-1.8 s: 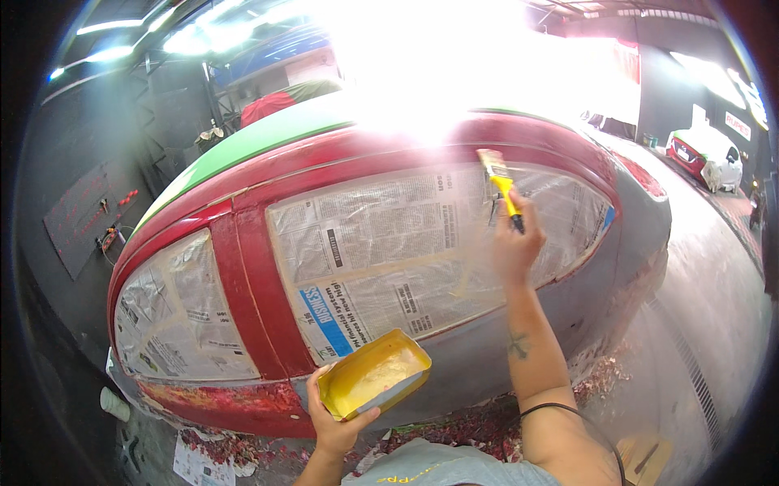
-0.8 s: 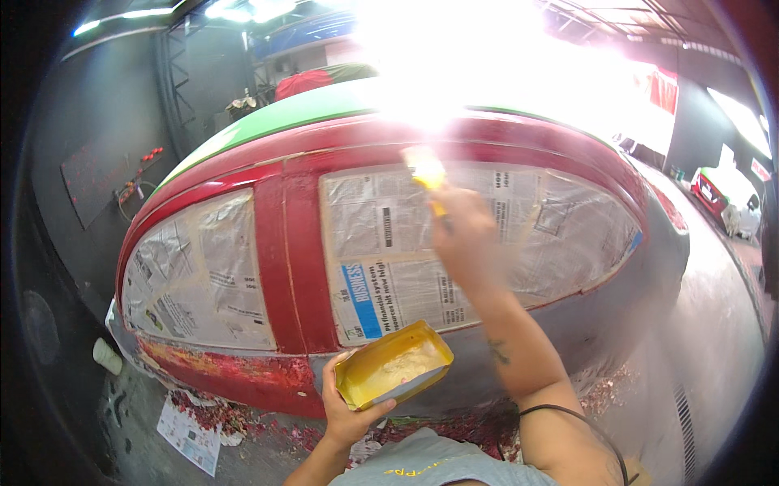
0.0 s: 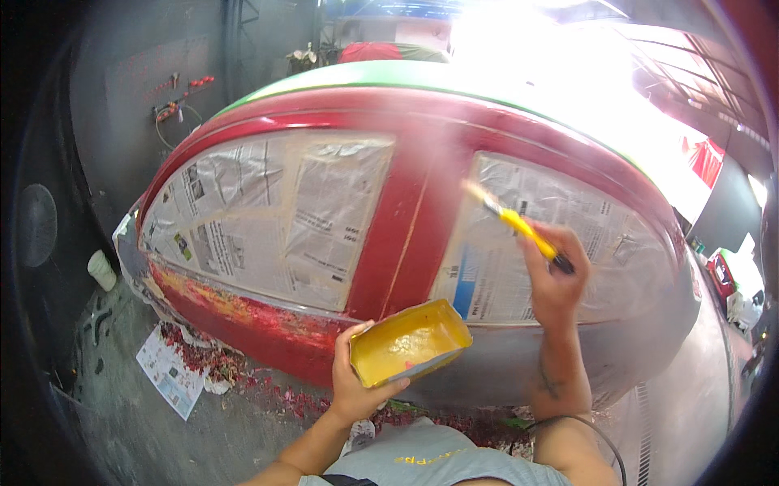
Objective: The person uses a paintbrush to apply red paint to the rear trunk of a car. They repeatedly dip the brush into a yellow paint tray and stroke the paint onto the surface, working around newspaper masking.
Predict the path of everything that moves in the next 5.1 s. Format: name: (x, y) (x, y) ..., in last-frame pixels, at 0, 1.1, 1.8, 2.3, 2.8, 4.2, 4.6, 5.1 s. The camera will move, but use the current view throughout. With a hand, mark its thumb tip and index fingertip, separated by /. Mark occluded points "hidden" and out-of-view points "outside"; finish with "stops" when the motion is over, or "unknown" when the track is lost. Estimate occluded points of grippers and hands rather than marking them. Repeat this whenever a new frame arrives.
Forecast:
yellow-handled paintbrush: (514, 221) (504, 284) (465, 161) (483, 165) (460, 168) (537, 178) stops
yellow plastic paint tray: (409, 344) (400, 336) (372, 338) (368, 339) (369, 339) (380, 336) (394, 335) (400, 341)
left hand: (410, 380)/(367, 325) (397, 371)/(363, 315) (371, 373)/(334, 319) (365, 374)/(328, 319) (365, 376)/(328, 319) (379, 373)/(339, 318) (390, 372)/(351, 316) (396, 377)/(357, 323)
right hand: (522, 242)/(528, 230) (533, 296)/(526, 286) (467, 190)/(471, 178) (483, 193)/(489, 183) (465, 195)/(469, 183) (530, 197)/(537, 186) (538, 201)/(544, 190) (542, 203)/(549, 193)

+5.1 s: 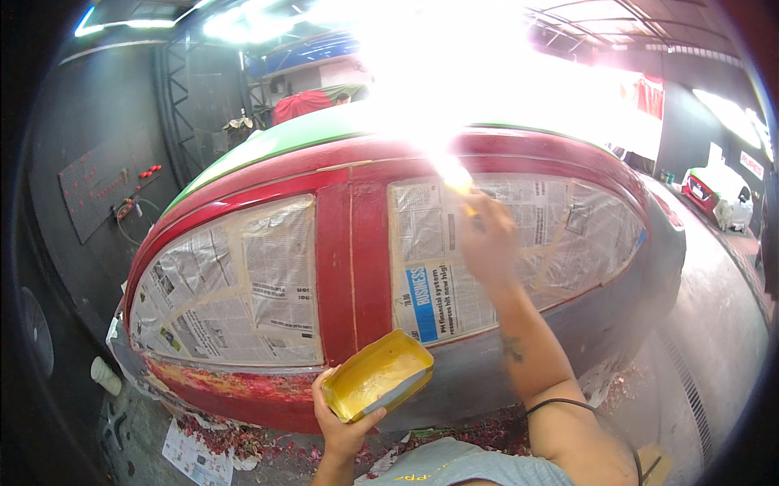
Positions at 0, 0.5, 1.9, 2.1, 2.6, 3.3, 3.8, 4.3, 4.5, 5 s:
yellow-handled paintbrush: (459, 186) (427, 200) (473, 363) (472, 394) (415, 447) (387, 371) (345, 254) (349, 241) (338, 299) (324, 290)
yellow plastic paint tray: (377, 377) (368, 377) (399, 390) (415, 418) (402, 450) (330, 411) (319, 386) (297, 392) (292, 390) (287, 392)
left hand: (384, 410)/(333, 370) (378, 410)/(326, 373) (418, 418)/(356, 394) (435, 442)/(373, 424) (416, 471)/(370, 443) (337, 441)/(297, 396) (325, 417)/(284, 373) (296, 422)/(268, 374) (290, 420)/(262, 371) (285, 421)/(258, 372)
right hand: (469, 209)/(472, 198) (432, 225)/(433, 213) (497, 369)/(498, 354) (492, 398)/(489, 386) (431, 446)/(427, 436) (406, 374)/(405, 365) (354, 286)/(349, 273) (356, 272)/(353, 260) (343, 310)/(341, 301) (332, 299)/(326, 290)

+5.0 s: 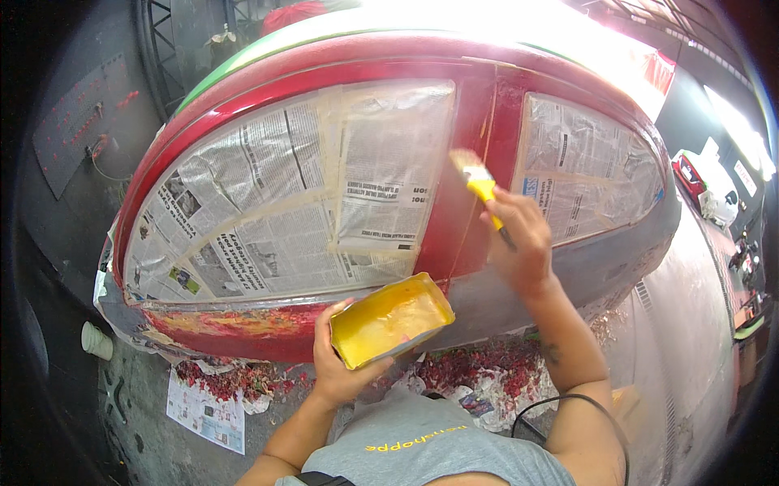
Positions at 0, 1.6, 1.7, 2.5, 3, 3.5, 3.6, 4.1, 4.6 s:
yellow-handled paintbrush: (483, 191) (419, 327) (420, 328) (493, 257) (480, 280) (505, 274) (498, 276) (517, 218) (481, 263)
yellow plastic paint tray: (391, 321) (392, 347) (394, 348) (404, 335) (362, 349) (351, 348) (353, 347) stops
left hand: (390, 359)/(345, 303) (387, 378)/(355, 322) (389, 378)/(357, 322) (400, 368)/(365, 314) (364, 383)/(321, 334) (348, 381)/(312, 331) (351, 381)/(314, 331) (356, 384)/(315, 335) (358, 385)/(315, 336)
right hand: (488, 201)/(492, 190) (432, 333)/(436, 321) (431, 333)/(437, 322) (512, 266)/(514, 257) (509, 283)/(498, 278) (510, 286)/(514, 277) (504, 285)/(506, 277) (522, 223)/(525, 217) (489, 263)/(494, 252)

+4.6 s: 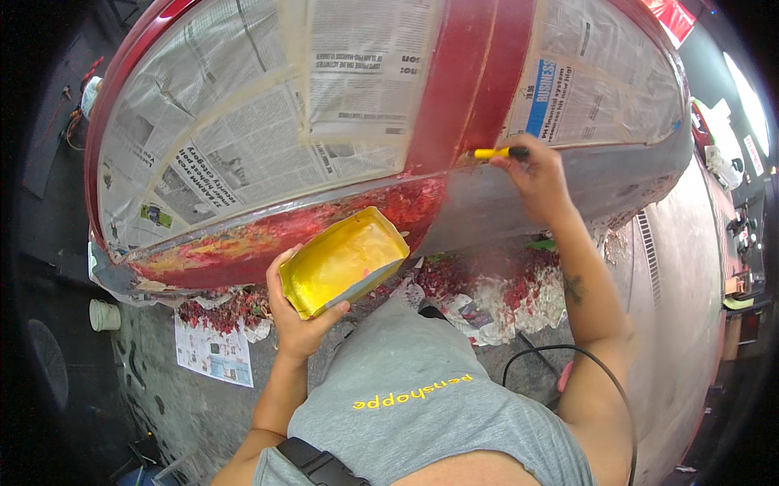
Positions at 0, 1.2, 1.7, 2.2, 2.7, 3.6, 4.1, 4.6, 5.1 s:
yellow-handled paintbrush: (488, 153) (493, 143) (490, 159) (532, 17) (550, 18) (561, 40) (488, 94) (458, 191) (370, 277)
yellow plastic paint tray: (343, 261) (340, 263) (342, 259) (346, 258) (350, 251) (355, 241) (353, 243) (330, 241) (301, 260)
left hand: (347, 304)/(293, 250) (343, 305)/(288, 251) (348, 302)/(290, 248) (351, 302)/(294, 250) (357, 295)/(298, 244) (362, 290)/(298, 231) (354, 291)/(295, 230) (336, 284)/(281, 227) (311, 297)/(260, 244)
right hand: (499, 154)/(504, 141) (502, 147)/(506, 133) (495, 162)/(502, 148) (547, 19)/(549, 15) (551, 47)/(563, 38) (566, 70)/(579, 63) (489, 119)/(497, 111) (466, 213)/(469, 211) (388, 300)/(392, 295)

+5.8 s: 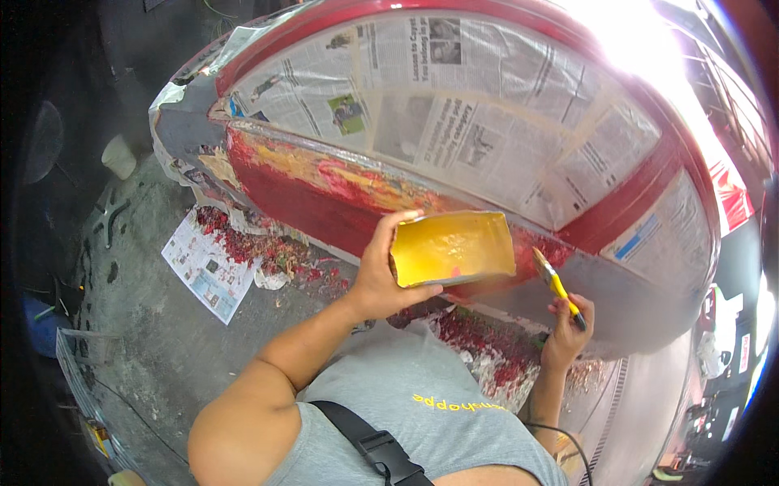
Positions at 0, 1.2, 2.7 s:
yellow-handled paintbrush: (557, 287) (482, 324) (475, 333)
yellow plastic paint tray: (452, 249) (390, 338) (386, 353)
left hand: (436, 288)/(415, 216) (351, 379)/(369, 282) (323, 296)/(371, 305)
right hand: (565, 301)/(567, 297) (410, 390)/(465, 354) (405, 401)/(461, 362)

